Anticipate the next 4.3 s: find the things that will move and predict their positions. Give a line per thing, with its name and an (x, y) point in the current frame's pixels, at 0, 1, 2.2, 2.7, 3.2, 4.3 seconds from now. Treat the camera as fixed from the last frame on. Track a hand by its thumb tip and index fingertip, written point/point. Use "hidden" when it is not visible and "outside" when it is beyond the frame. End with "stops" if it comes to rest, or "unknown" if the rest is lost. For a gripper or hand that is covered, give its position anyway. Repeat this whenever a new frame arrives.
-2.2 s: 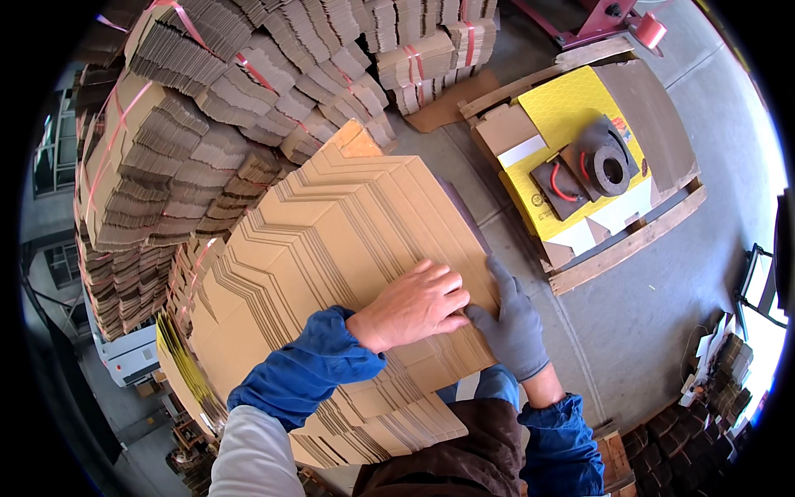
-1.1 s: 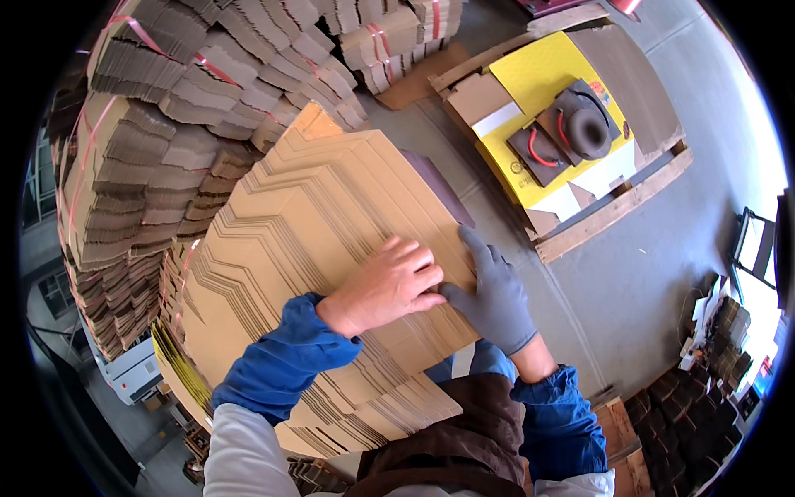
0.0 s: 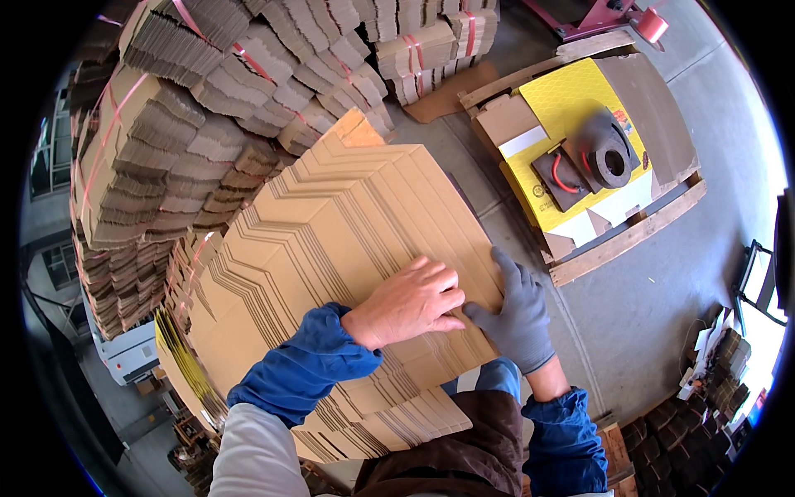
left hand: (457, 328)/(448, 306) (450, 328)/(442, 306) (451, 331)/(441, 309) (447, 332)/(436, 313) (442, 332)/(432, 315) (443, 341)/(445, 323)
right hand: (470, 309)/(499, 249) (470, 310)/(498, 250) (460, 314)/(490, 254) (460, 314)/(491, 254) (460, 314)/(492, 253) (460, 320)/(489, 272)

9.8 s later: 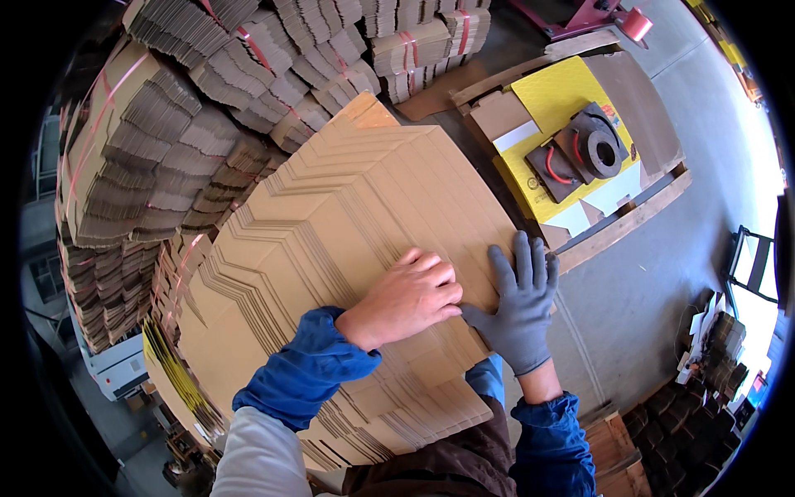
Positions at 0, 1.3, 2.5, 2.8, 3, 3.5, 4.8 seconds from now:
fanned stack of flat brown cardboard blanks: (360, 265) (356, 267) (357, 275) (355, 287) (355, 290) stops
left hand: (455, 314)/(445, 305) (448, 320)/(437, 310) (453, 351)/(444, 310) (463, 343)/(447, 300) (467, 344)/(449, 301) unknown
right hand: (465, 308)/(494, 250) (463, 309)/(497, 250) (487, 299)/(516, 236) (510, 296)/(518, 282) (514, 296)/(521, 291) (520, 293)/(515, 285) (525, 287)/(539, 246)

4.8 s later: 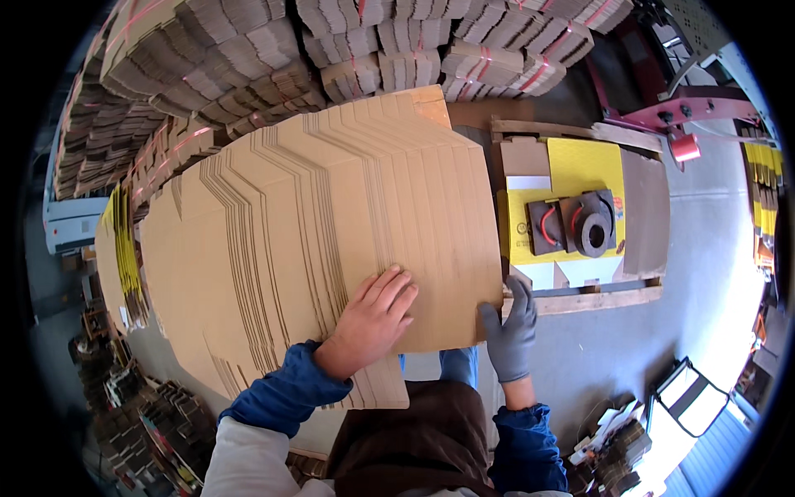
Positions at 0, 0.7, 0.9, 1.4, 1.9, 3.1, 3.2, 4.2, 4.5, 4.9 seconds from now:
fanned stack of flat brown cardboard blanks: (338, 246) (343, 238) (344, 236) (344, 233) (345, 231) (351, 233) (350, 232) (357, 236) (349, 233) (344, 235)
left hand: (407, 322)/(414, 289) (397, 312)/(401, 292) (398, 313)/(399, 292) (397, 313)/(397, 294) (396, 312)/(396, 293) (388, 314)/(393, 295) (388, 314)/(393, 295) (384, 315)/(391, 294) (387, 320)/(390, 296) (389, 320)/(389, 297)
right hand: (483, 308)/(509, 281) (416, 299)/(445, 267) (415, 300)/(445, 268) (416, 301)/(446, 268) (414, 301)/(445, 269) (412, 302)/(442, 268) (412, 302)/(442, 268) (405, 306)/(441, 267) (402, 303)/(441, 268) unknown

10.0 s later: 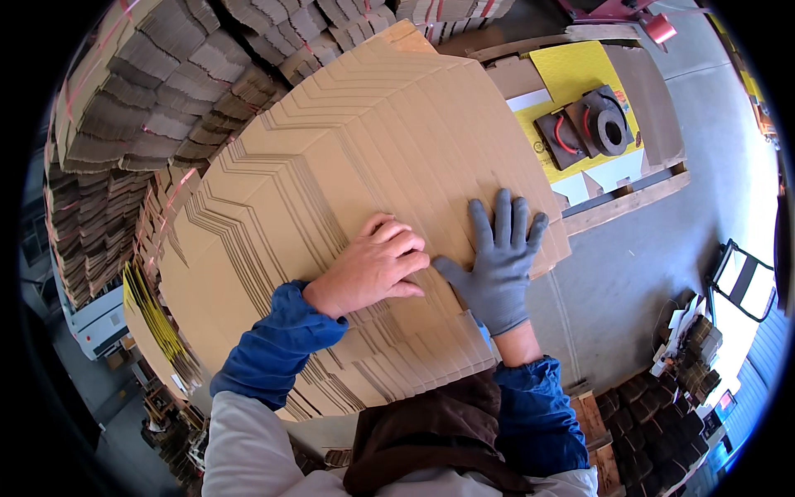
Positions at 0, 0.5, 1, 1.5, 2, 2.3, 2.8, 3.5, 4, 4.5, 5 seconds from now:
left hand: (417, 294)/(422, 266) (418, 297)/(420, 267) (418, 295)/(419, 267) (415, 298)/(419, 269) (414, 298)/(418, 269) (410, 292)/(412, 262) (413, 288)/(413, 262) (411, 294)/(409, 268) (408, 292)/(405, 266) (403, 292)/(399, 265) (401, 294)/(397, 268)
right hand: (444, 260)/(479, 203) (445, 258)/(479, 202) (445, 261)/(481, 202) (445, 260)/(479, 203) (444, 260)/(478, 203) (436, 265)/(470, 209) (434, 269)/(463, 219) stops

